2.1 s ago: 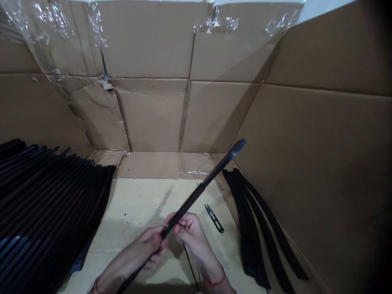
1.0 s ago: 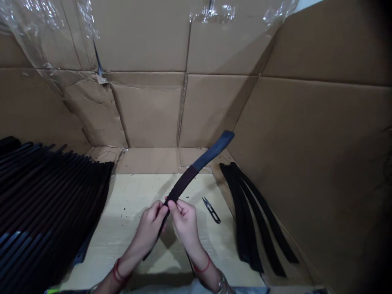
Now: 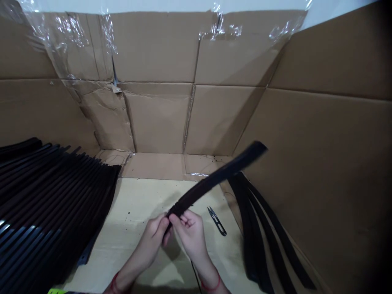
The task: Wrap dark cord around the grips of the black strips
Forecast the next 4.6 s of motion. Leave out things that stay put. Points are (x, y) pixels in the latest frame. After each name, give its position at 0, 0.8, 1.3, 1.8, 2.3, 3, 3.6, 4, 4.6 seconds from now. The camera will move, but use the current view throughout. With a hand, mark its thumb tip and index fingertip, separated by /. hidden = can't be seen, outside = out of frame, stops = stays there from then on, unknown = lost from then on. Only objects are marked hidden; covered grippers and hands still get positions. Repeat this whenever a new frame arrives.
curved black strip with cord-wrapped grip: (190, 198) (174, 202) (171, 207) (177, 202) (180, 198) (178, 199) (178, 200) (187, 200) (179, 208)
dark cord: (195, 274) (195, 276) (193, 268) (196, 262) (192, 267) (191, 268) (189, 269) (184, 264) (191, 270)
left hand: (168, 214)/(169, 231) (165, 216)/(170, 242) (165, 217)/(168, 239) (163, 219)/(169, 238) (168, 222)/(165, 229) (169, 223)/(171, 237) (167, 217)/(169, 228) (163, 211)/(173, 229) (166, 215)/(168, 231)
right hand: (171, 212)/(171, 220) (170, 208)/(172, 219) (165, 211)/(171, 225) (170, 209)/(172, 220) (169, 209)/(168, 207) (167, 213)/(169, 220) (167, 212)/(164, 210) (167, 215)/(169, 223) (172, 213)/(180, 227)

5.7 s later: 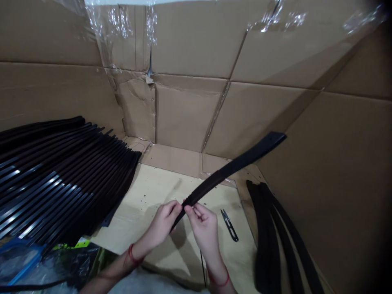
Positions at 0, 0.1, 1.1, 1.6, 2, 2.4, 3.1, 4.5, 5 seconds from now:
curved black strip with cord-wrapped grip: (207, 185) (195, 197) (206, 188) (199, 186) (191, 194) (189, 192) (181, 196) (182, 196) (184, 195)
dark cord: (203, 268) (201, 261) (203, 270) (194, 260) (196, 262) (193, 254) (186, 246) (186, 241) (187, 241)
left hand: (180, 202)/(180, 220) (179, 202)/(181, 224) (185, 201)/(186, 221) (178, 201)/(181, 221) (180, 198)/(182, 222) (182, 203)/(184, 221) (95, 197)/(90, 198) (99, 196)/(97, 194) (98, 197)/(96, 196)
right hand: (184, 205)/(184, 212) (183, 204)/(183, 212) (188, 204)/(188, 214) (181, 207)/(177, 209) (182, 206)/(183, 214) (183, 207)/(180, 212) (175, 209)/(170, 211) (177, 207)/(173, 213) (178, 207)/(174, 212)

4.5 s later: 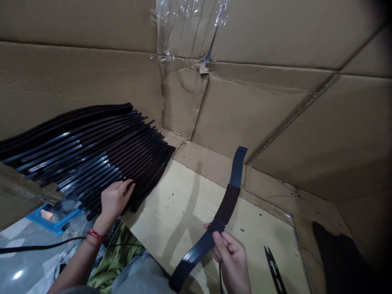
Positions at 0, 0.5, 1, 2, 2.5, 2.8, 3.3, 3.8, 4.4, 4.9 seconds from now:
curved black strip with cord-wrapped grip: (222, 217) (223, 217) (225, 218) (225, 219) (229, 219) (232, 221) (232, 222) (230, 217) stops
dark cord: (220, 278) (221, 278) (222, 278) (222, 280) (227, 280) (228, 286) (228, 286) (226, 279) stops
left hand: (133, 184)/(132, 181) (132, 185)/(131, 183) (136, 183)/(133, 180) (139, 178)/(137, 177) (146, 173)/(144, 170) (147, 170)/(147, 173) (129, 186)/(128, 189) (128, 187)/(125, 185) (130, 186)/(127, 185) (131, 186)/(129, 183)
right hand: (214, 230)/(204, 231) (215, 230)/(205, 230) (215, 231)/(206, 230) (216, 232)/(206, 233) (220, 233)/(209, 231) (222, 236)/(211, 231) (222, 238)/(211, 234) (219, 236)/(210, 240) (217, 236)/(207, 230) (217, 234)/(207, 231)

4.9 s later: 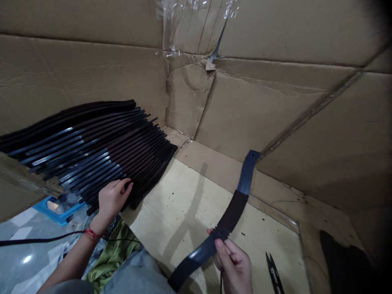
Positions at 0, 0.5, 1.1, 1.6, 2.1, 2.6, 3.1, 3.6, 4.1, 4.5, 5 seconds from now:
curved black strip with cord-wrapped grip: (229, 220) (231, 221) (231, 223) (231, 222) (234, 223) (236, 228) (242, 231) (245, 234) (251, 239) (250, 238) (236, 227)
dark cord: (221, 283) (223, 284) (223, 284) (224, 283) (226, 285) (228, 291) (234, 293) outside outside outside (229, 291)
left hand: (131, 183)/(129, 180) (133, 182)/(131, 179) (135, 180)/(133, 179) (137, 178)/(136, 177) (142, 173)/(141, 172) (151, 166)/(149, 168) (150, 166)/(148, 168) (152, 164)/(150, 166) (154, 163)/(151, 165) (151, 167)/(150, 166) (138, 199)/(138, 193)
right hand: (216, 237)/(206, 233) (217, 239)/(208, 236) (217, 239)/(208, 237) (218, 239)/(208, 237) (219, 241)/(209, 237) (222, 244)/(211, 236) (227, 248)/(215, 241) (231, 253)/(218, 246) (237, 258)/(222, 247) (234, 256)/(220, 248) (223, 246)/(210, 242)

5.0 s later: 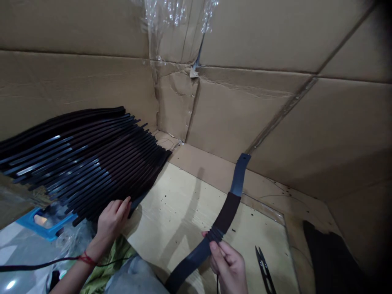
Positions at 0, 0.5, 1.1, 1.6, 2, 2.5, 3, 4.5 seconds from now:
curved black strip with cord-wrapped grip: (223, 222) (222, 221) (220, 219) (220, 218) (217, 217) (219, 218) (223, 225) (241, 232)
dark cord: (217, 283) (217, 281) (215, 277) (215, 276) (213, 276) (215, 277) (218, 288) outside
left hand: (130, 203)/(130, 197) (137, 195)/(138, 181) (140, 188)/(143, 174) (141, 188)/(146, 173) (158, 190)/(164, 178) (153, 183)/(160, 172) (168, 181)/(172, 172) (161, 177)/(169, 166)
right hand: (211, 240)/(200, 239) (209, 239)/(201, 236) (208, 237)/(201, 239) (207, 237)/(200, 239) (206, 237)/(199, 240) (208, 238)/(201, 237) (210, 244)/(203, 244) (226, 250)/(217, 245)

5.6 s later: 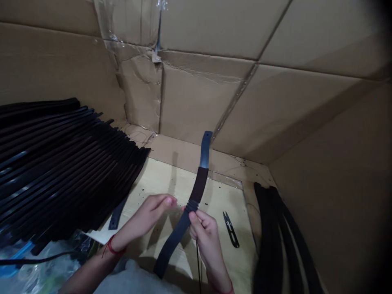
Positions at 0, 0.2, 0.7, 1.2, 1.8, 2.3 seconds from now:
curved black strip with cord-wrapped grip: (193, 203) (200, 201) (201, 205) (208, 204) (211, 211) (214, 211)
dark cord: (198, 265) (204, 272) (207, 276) (211, 275) (210, 276) (211, 290)
left hand: (170, 199)/(174, 200) (192, 213)/(192, 225) (193, 216)/(191, 235) (191, 210)/(187, 245) (194, 220)/(190, 238) (202, 215)/(199, 228)
right hand: (190, 211)/(185, 219) (195, 209)/(188, 215) (192, 215)/(186, 218) (196, 224)/(188, 221) (205, 219)/(197, 214) (201, 220)/(193, 221)

